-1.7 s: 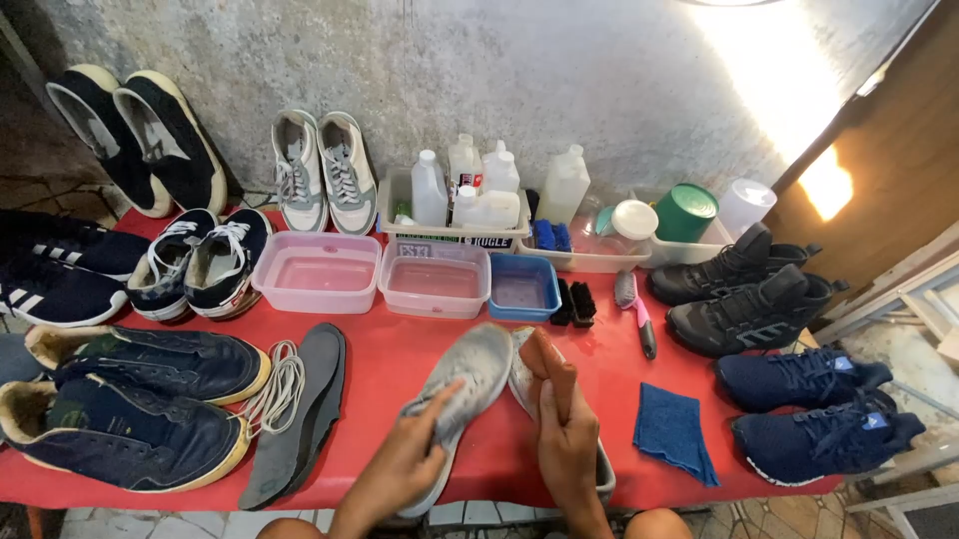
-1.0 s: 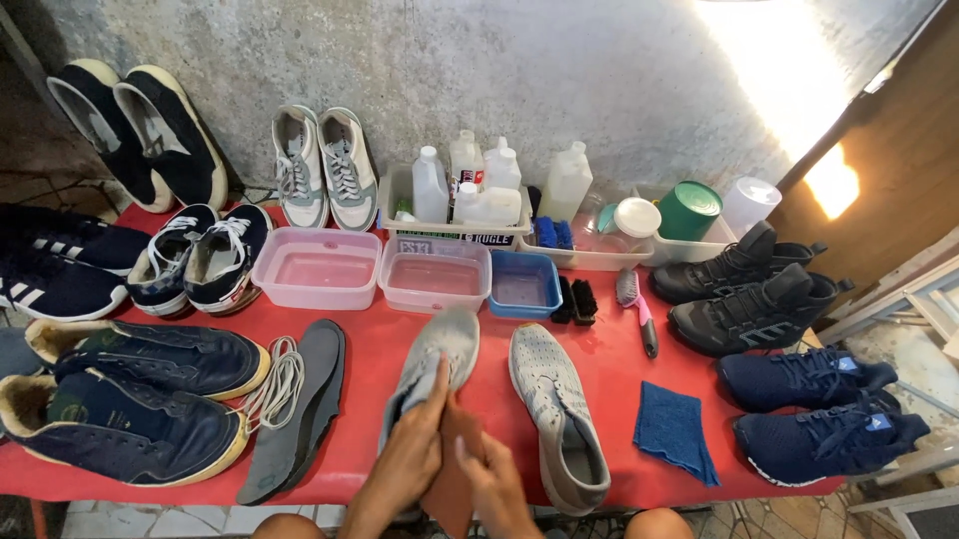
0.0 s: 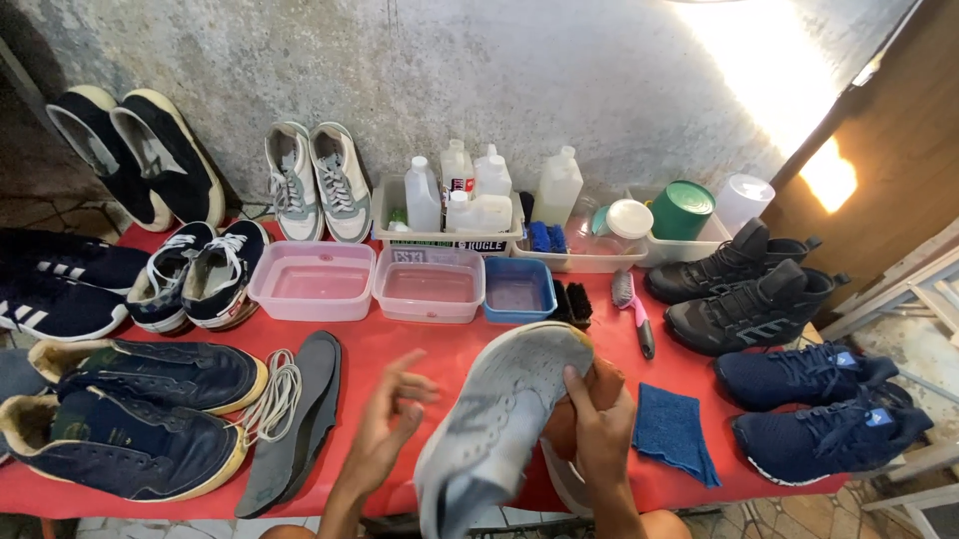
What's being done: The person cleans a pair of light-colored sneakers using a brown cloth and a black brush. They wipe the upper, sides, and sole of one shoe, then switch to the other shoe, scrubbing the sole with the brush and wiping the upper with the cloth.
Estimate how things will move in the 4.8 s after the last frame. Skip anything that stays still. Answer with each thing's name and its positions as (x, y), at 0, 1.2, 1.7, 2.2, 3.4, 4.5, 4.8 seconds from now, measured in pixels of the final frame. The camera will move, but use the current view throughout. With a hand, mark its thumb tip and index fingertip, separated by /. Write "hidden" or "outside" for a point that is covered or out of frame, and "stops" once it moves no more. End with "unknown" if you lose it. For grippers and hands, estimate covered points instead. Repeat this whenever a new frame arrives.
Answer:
light gray sneaker: (494, 419) (443, 407) (470, 428) (443, 414) (459, 424) (416, 383) (405, 392)
brown cloth: (581, 404) (462, 406) (542, 376) (505, 426) (540, 363) (434, 417) (474, 441)
left hand: (418, 405)/(423, 355) (410, 386)/(435, 384) (441, 396)/(482, 408) (410, 379)/(431, 381) (425, 389)/(467, 394) (386, 377)/(434, 378) (361, 374)/(383, 363)
right hand: (568, 368)/(572, 358) (460, 438)/(434, 409) (547, 385)/(548, 373) (521, 398)/(487, 407) (545, 411)/(536, 367) (439, 464)/(418, 419) (485, 420)/(457, 418)

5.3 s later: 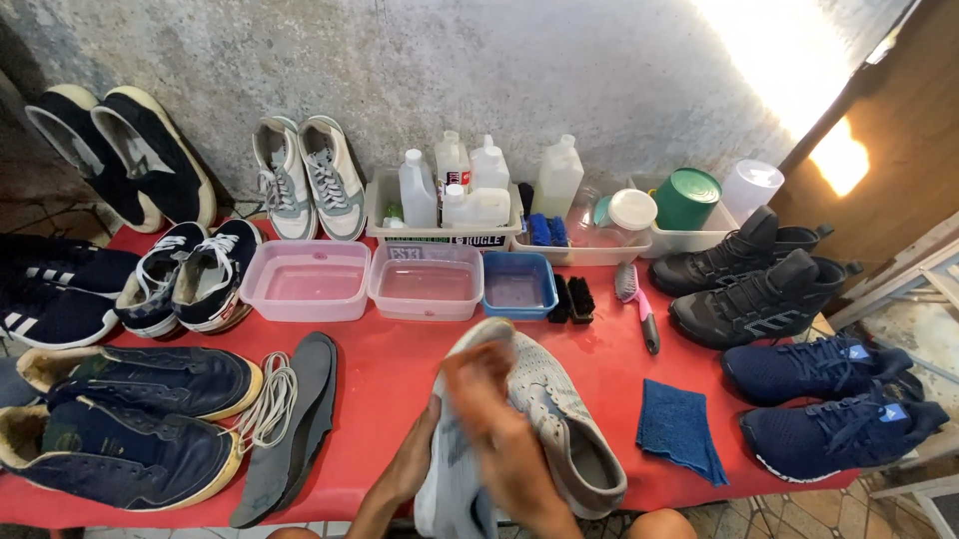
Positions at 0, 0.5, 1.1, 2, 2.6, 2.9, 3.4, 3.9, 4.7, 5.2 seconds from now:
light gray sneaker: (454, 434) (365, 371) (333, 385) (448, 407) (441, 409) (457, 419) (465, 434) (457, 429) (448, 432) (423, 412)
brown cloth: (479, 379) (415, 429) (480, 412) (492, 394) (476, 393) (502, 410) (492, 375) (531, 373) (531, 371) (442, 423)
left hand: (434, 402)/(456, 383) (323, 390)/(371, 373) (287, 417)/(314, 391) (399, 399)/(444, 385) (401, 402)/(438, 399) (420, 401)/(452, 393) (441, 404)/(472, 394) (426, 395)/(459, 387) (420, 392)/(445, 384) (396, 390)/(403, 379)
right hand: (477, 418)/(482, 358) (436, 475)/(398, 446) (496, 399)/(481, 395) (500, 394)/(483, 388) (475, 404)/(468, 406) (503, 390)/(489, 397) (481, 402)/(495, 372) (556, 369)/(536, 348) (557, 369)/(538, 352) (464, 430)/(437, 428)

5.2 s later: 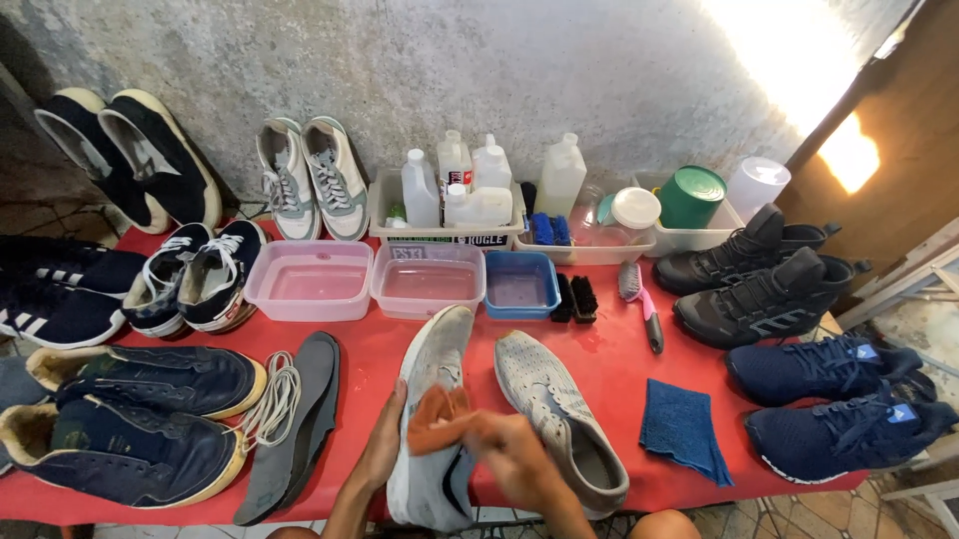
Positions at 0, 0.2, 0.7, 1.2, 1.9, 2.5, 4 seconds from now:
light gray sneaker: (424, 412) (427, 424) (444, 458) (450, 432) (443, 406) (441, 443) (370, 376)
brown cloth: (441, 422) (498, 398) (476, 377) (554, 376) (439, 457) (449, 390) (467, 387)
left hand: (397, 389)/(404, 379) (396, 386)/(409, 372) (444, 406)/(455, 387) (422, 395)/(426, 384) (413, 386)/(461, 394) (427, 391)/(452, 374) (343, 395)/(336, 366)
right hand: (463, 429)/(437, 428) (541, 376)/(522, 376) (485, 421)/(456, 384) (580, 366)/(563, 361) (461, 449)/(449, 453) (453, 440)/(433, 391) (461, 418)/(477, 375)

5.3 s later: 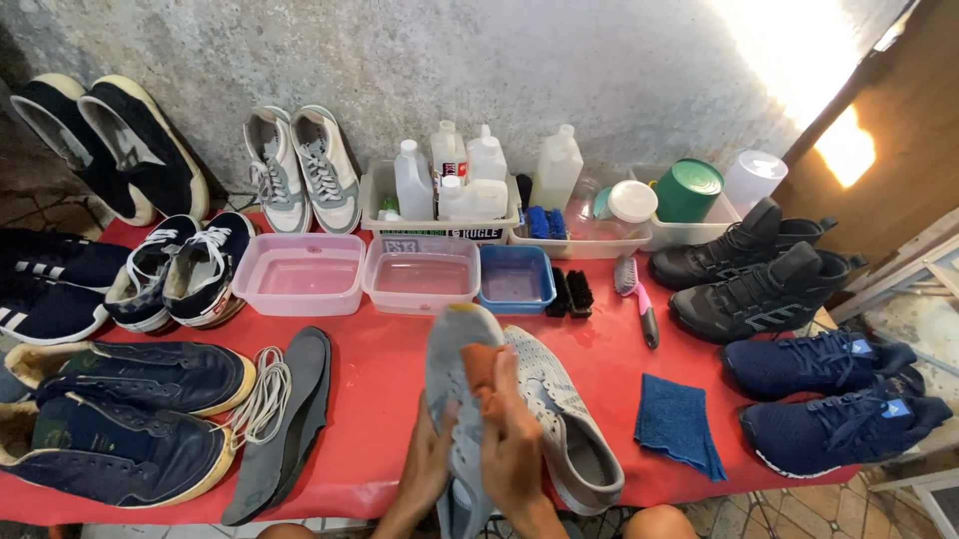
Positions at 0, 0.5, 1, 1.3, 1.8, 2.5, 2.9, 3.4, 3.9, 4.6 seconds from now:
light gray sneaker: (457, 412) (464, 423) (409, 393) (432, 402) (486, 419) (479, 417) (385, 390) (391, 385) (393, 386) (400, 376)
brown cloth: (484, 374) (488, 373) (487, 446) (550, 367) (559, 370) (545, 360) (431, 404) (507, 393) (437, 411) (457, 414)
left hand: (451, 402)/(450, 379) (451, 404)/(449, 382) (392, 386)/(377, 362) (407, 395)/(375, 354) (464, 423)/(440, 380) (450, 422)/(428, 381) (367, 394)/(341, 371) (362, 381)/(340, 359) (370, 385)/(345, 364) (410, 391)/(357, 356)
right hand: (487, 399)/(508, 355) (502, 394)/(518, 348) (489, 405)/(485, 415) (560, 368)/(550, 351) (556, 379)/(549, 346) (539, 387)/(545, 396) (445, 442)/(429, 390) (519, 395)/(513, 393) (460, 450)/(436, 391) (436, 442)/(446, 394)

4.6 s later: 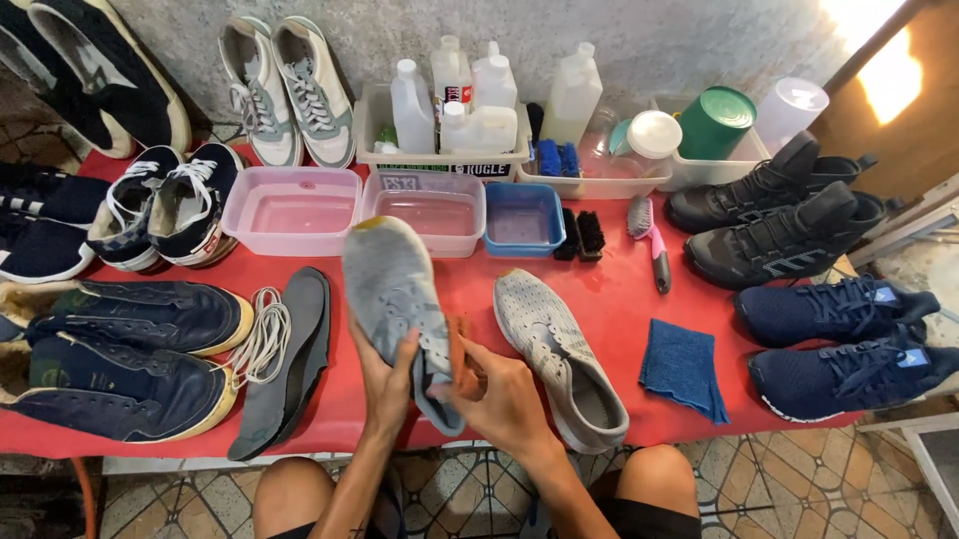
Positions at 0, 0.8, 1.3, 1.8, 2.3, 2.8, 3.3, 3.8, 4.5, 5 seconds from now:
light gray sneaker: (402, 317) (453, 317) (437, 355) (444, 369) (447, 377) (445, 377) (443, 378) (440, 382) (445, 360) (440, 382)
brown cloth: (462, 356) (503, 354) (483, 377) (490, 439) (468, 322) (473, 383) (457, 341) (491, 358) (448, 378) (469, 339)
left hand: (413, 333)/(356, 295) (429, 355)/(420, 320) (415, 348)/(412, 333) (430, 357)/(435, 346) (439, 363)/(431, 376) (429, 364)/(419, 383) (453, 373)/(424, 358) (451, 375)/(409, 334) (441, 357)/(407, 335) (452, 387)/(413, 328)
right hand: (440, 383)/(450, 336) (485, 347)/(487, 361) (467, 375)/(481, 391) (452, 394)/(494, 402) (490, 359)/(470, 319) (501, 376)/(465, 366) (450, 363)/(424, 341) (519, 334)/(506, 357) (475, 368)/(473, 411) (458, 361)/(448, 340)

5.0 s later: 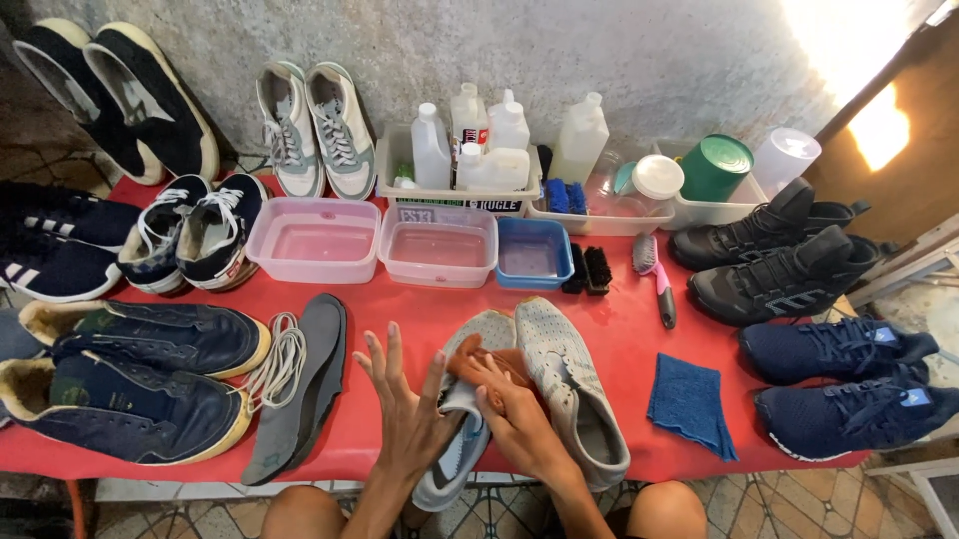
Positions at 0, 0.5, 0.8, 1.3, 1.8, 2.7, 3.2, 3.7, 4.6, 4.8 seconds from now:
light gray sneaker: (462, 407) (460, 389) (461, 400) (475, 408) (477, 415) (465, 399) (381, 348) (370, 350) (439, 346) (441, 350)
brown cloth: (487, 367) (496, 423) (565, 332) (485, 379) (533, 330) (556, 319) (415, 388) (479, 452) (527, 363) (527, 358)
left hand: (472, 414)/(437, 354) (468, 389)/(424, 328) (446, 395)/(446, 381) (463, 402)/(455, 409) (473, 404)/(461, 419) (430, 407)/(446, 377) (346, 372)/(349, 378) (334, 361)/(329, 370) (432, 413)/(439, 363) (451, 424)/(452, 369)
right hand: (477, 389)/(465, 367) (526, 386)/(511, 413) (571, 350)/(557, 326) (496, 385)/(483, 381) (528, 367)/(523, 320) (553, 351)/(552, 309) (400, 446)/(392, 403) (488, 405)/(458, 432) (498, 387)/(507, 338) (487, 390)/(511, 340)

